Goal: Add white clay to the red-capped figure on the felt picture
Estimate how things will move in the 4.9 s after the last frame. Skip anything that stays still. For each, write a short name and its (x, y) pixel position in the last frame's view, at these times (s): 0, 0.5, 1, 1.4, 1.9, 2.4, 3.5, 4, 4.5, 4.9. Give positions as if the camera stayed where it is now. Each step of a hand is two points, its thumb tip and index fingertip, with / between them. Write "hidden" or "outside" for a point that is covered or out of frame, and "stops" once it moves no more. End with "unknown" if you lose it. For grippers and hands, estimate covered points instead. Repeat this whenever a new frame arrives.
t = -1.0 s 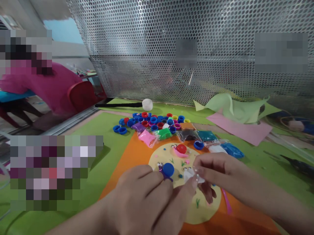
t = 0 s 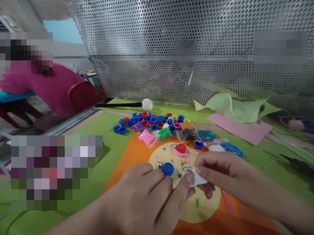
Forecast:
white clay piece: (197, 178) (196, 175) (190, 175) (187, 169) (188, 148) (182, 152) stops
left hand: (181, 190)/(187, 179) (180, 189)/(187, 178) (182, 167)/(179, 185) (179, 166)/(176, 176) (174, 138)/(177, 136) (175, 150)/(180, 139) (178, 150)/(182, 140) (179, 151)/(185, 140) stops
right hand: (190, 170)/(200, 186) (192, 166)/(202, 186) (196, 169)/(200, 184) (189, 162)/(186, 169) (191, 145)/(191, 151) (187, 153)/(186, 156) (187, 156)/(186, 153) (189, 156)/(191, 154) (190, 152)/(190, 153) (187, 154)/(188, 152)

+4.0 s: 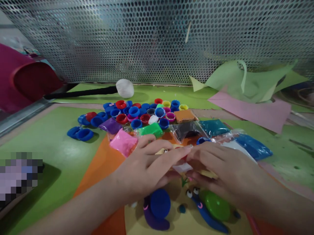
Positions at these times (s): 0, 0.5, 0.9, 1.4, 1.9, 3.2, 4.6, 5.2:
left hand: (176, 166)/(186, 149) (177, 165)/(187, 149) (178, 168)/(186, 151) (181, 168)/(185, 144) (179, 169)/(185, 143) (177, 168)/(193, 146) (178, 172)/(186, 128) (168, 164)/(204, 141)
right hand: (192, 169)/(196, 168) (194, 163)/(194, 164) (189, 170)/(192, 165) (190, 168)/(185, 165) (193, 170)/(184, 167) (196, 166)/(192, 161) (200, 161)/(191, 158) (210, 150)/(201, 138)

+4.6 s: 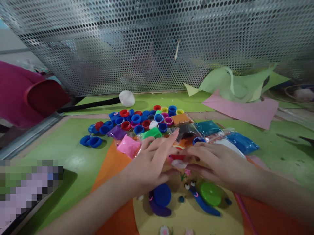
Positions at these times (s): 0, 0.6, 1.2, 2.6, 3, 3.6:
pink sculpting stick: (244, 211) (244, 211) (244, 211) (244, 211) (244, 211) outside
left hand: (177, 168)/(178, 130) (167, 162)/(192, 139) (169, 163)/(189, 135) (175, 168)/(177, 138) (172, 168)/(179, 140) (157, 167)/(168, 159)
right hand: (194, 157)/(186, 155) (201, 148)/(193, 138) (200, 153)/(190, 143) (195, 162)/(184, 161) unknown

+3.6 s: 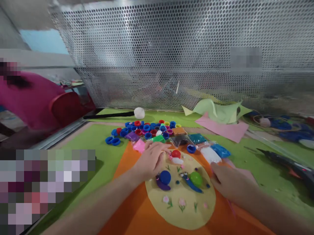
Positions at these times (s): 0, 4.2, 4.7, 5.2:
pink sculpting stick: (230, 204) hidden hidden (196, 156)
left hand: (164, 154)/(170, 150) (164, 161)/(169, 159) stops

